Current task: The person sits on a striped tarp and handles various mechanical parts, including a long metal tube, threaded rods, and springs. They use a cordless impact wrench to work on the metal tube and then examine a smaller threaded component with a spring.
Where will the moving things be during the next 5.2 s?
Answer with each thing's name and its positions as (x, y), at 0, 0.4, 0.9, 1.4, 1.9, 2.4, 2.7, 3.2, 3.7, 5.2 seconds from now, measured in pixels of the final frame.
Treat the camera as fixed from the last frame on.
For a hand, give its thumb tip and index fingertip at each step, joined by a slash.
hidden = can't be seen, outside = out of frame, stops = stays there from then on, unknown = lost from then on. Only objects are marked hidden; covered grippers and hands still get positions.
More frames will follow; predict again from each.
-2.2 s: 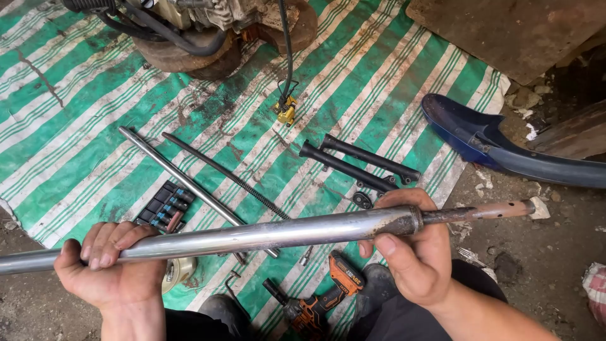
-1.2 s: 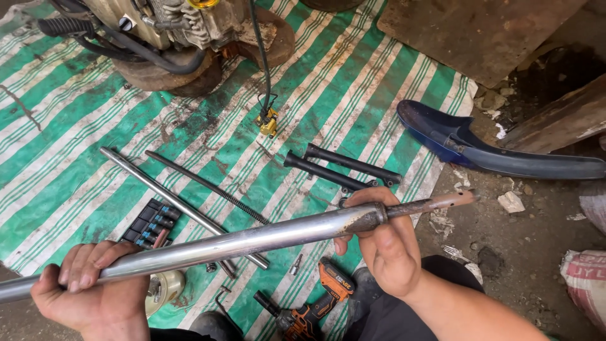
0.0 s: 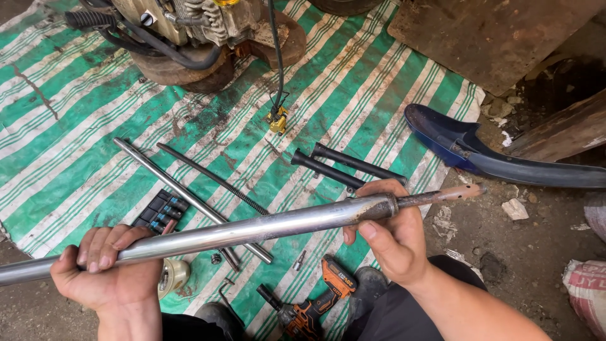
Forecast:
long chrome fork tube with protruding damper rod: (204, 239) (199, 239) (189, 248) (191, 251) (193, 253) (196, 239) (197, 240) (186, 240) (218, 231) (248, 234)
left hand: (66, 252)/(83, 265) (66, 255)/(86, 254) (16, 275)/(78, 268) (21, 271)/(79, 268) (19, 271)/(78, 268) (34, 260)/(86, 257) (32, 259)/(87, 262) (56, 251)/(106, 244) (111, 240)/(145, 228) (223, 259)/(220, 232)
right hand: (364, 225)/(359, 197) (361, 221)/(355, 197) (350, 241)/(345, 216) (357, 247)/(349, 221) (361, 249)/(352, 220) (359, 230)/(353, 199) (367, 224)/(356, 196) (394, 187)/(366, 175) (379, 204)/(367, 176) (343, 220)/(329, 191)

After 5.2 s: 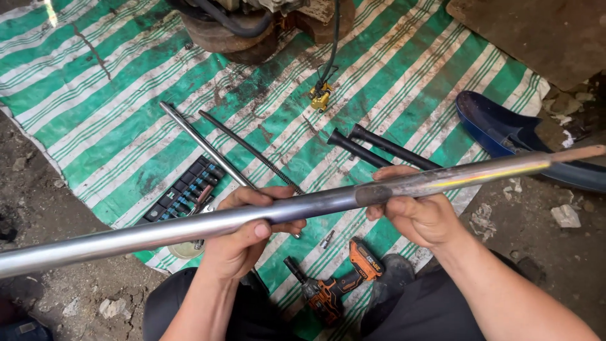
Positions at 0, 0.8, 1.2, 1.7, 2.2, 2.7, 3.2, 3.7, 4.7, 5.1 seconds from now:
long chrome fork tube with protruding damper rod: (294, 208) (305, 213) (300, 216) (303, 220) (302, 219) (295, 213) (294, 213) (298, 221) (301, 231) (303, 238)
left hand: (269, 229)/(268, 202) (266, 231)/(274, 199) (261, 229)/(271, 200) (261, 230)/(272, 201) (256, 229)/(272, 202) (241, 215)/(276, 200) (253, 218)/(279, 201) (259, 234)/(272, 213) (267, 259)/(254, 245) (264, 271)/(252, 262)
right hand: (389, 206)/(377, 175) (391, 228)/(391, 192) (388, 232)/(386, 197) (393, 237)/(390, 201) (393, 234)/(386, 199) (379, 221)/(369, 190) (382, 218)/(376, 191) (386, 232)/(382, 197) (386, 248)/(385, 213) (396, 249)/(388, 216)

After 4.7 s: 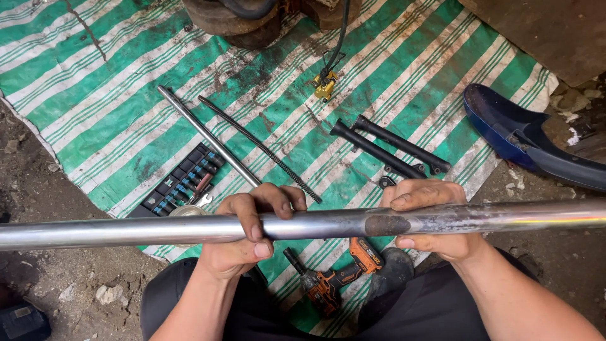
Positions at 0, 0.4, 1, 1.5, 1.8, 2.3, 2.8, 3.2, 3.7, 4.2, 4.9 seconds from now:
long chrome fork tube with protruding damper rod: (308, 224) (312, 232) (314, 227) (312, 228) (309, 224) (313, 218) (316, 224) (309, 196) (276, 204) (240, 231) (237, 246)
left hand: (272, 253)/(258, 237) (270, 266)/(257, 256) (273, 262)/(260, 250) (266, 263)/(249, 248) (260, 253)/(241, 236) (260, 241)/(245, 224) (264, 258)/(254, 233) (271, 202)/(288, 181) (169, 189)/(220, 209) (146, 206)/(201, 231) (151, 221)/(208, 250)
right hand: (394, 244)/(396, 208) (408, 246)/(402, 212) (407, 240)/(401, 208) (407, 245)/(404, 215) (395, 250)/(396, 216) (395, 250)/(393, 214) (401, 251)/(398, 210) (402, 207)/(391, 171) (344, 234)/(327, 242) (340, 294)/(343, 263) (349, 302)/(345, 281)

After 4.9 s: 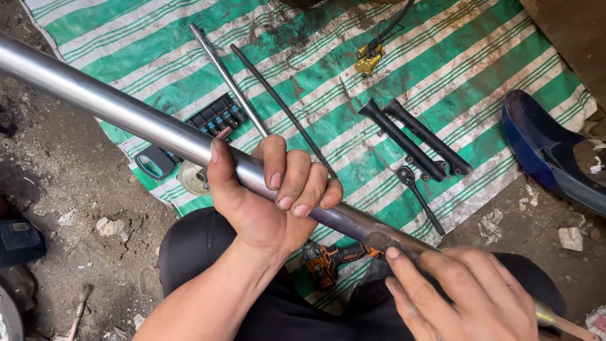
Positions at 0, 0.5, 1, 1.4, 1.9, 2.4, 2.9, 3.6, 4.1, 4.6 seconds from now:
long chrome fork tube with protruding damper rod: (294, 194) (295, 201) (294, 201) (293, 202) (295, 206) stops
left hand: (221, 145)/(272, 190) (221, 153)/(275, 198) (220, 156)/(273, 196) (222, 156)/(273, 198) (211, 165)/(272, 203) (210, 170)/(269, 203) (213, 166)/(271, 202) (213, 172)/(269, 206) (216, 171)/(273, 205) (218, 167)/(272, 203)
right hand: (392, 274)/(390, 253) (389, 278)/(388, 257) (391, 278)/(386, 255) (390, 280)/(387, 259) (385, 283)/(385, 261) (385, 281)/(383, 264) (384, 282)/(382, 262) (385, 282)/(382, 258) (388, 281)/(383, 258) (380, 283)/(383, 261)

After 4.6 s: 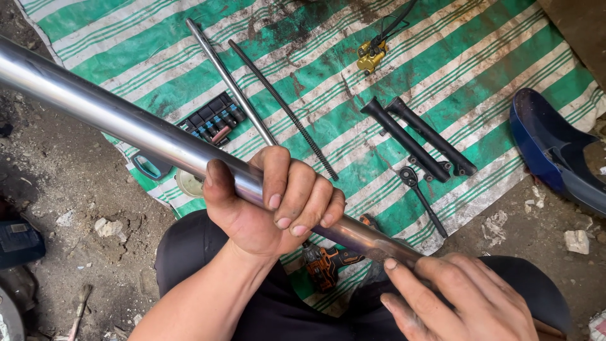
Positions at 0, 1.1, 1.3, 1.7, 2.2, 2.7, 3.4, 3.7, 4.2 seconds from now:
long chrome fork tube with protruding damper rod: (298, 207) (299, 206) (298, 206) (298, 205) (300, 205) (298, 201) (295, 184) (292, 174) (279, 131)
left hand: (213, 170)/(270, 207) (219, 164)/(272, 203) (219, 165)/(274, 205) (220, 163)/(274, 203) (223, 163)/(276, 203) (224, 161)/(274, 198) (234, 134)/(278, 179) (252, 125)/(289, 171) (293, 96)/(298, 128)
right hand: (383, 286)/(386, 264) (387, 285)/(386, 255) (388, 283)/(383, 249) (389, 286)/(384, 250) (389, 286)/(387, 257) (388, 281)/(387, 252) (392, 272)/(391, 230) (381, 315)/(383, 292) (363, 279)/(355, 260)

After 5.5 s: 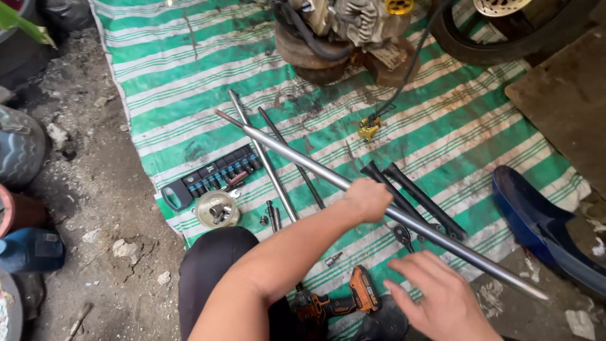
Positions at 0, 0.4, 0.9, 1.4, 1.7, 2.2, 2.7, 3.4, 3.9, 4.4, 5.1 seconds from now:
long chrome fork tube with protruding damper rod: (374, 200) (331, 187) (313, 163) (300, 160) (299, 170) (303, 161) (294, 154) (304, 142) (293, 137) (295, 138) (299, 143)
orange and black cordless impact wrench: (329, 307) (329, 307) (329, 307) (329, 307) (329, 307) (329, 307) (325, 297) (338, 290) (444, 269) (437, 280) (424, 283)
left hand: (378, 208)/(378, 210) (350, 199)/(350, 203) (324, 176)/(326, 172) (300, 173)/(289, 171) (303, 169)/(309, 188) (326, 173)/(327, 177) (304, 157)/(310, 162) (313, 145)/(318, 147) (291, 132)/(304, 138) (301, 133)/(310, 145) (312, 138)/(316, 149)
right hand: (388, 285)/(386, 265) (388, 252)/(398, 227) (350, 235)/(356, 229) (313, 191)/(317, 188) (310, 198)/(310, 192) (408, 238)/(406, 231) (326, 302)/(321, 293) (342, 300)/(332, 287) (430, 267)/(430, 284) (427, 306)/(420, 283) (407, 283)/(404, 293)

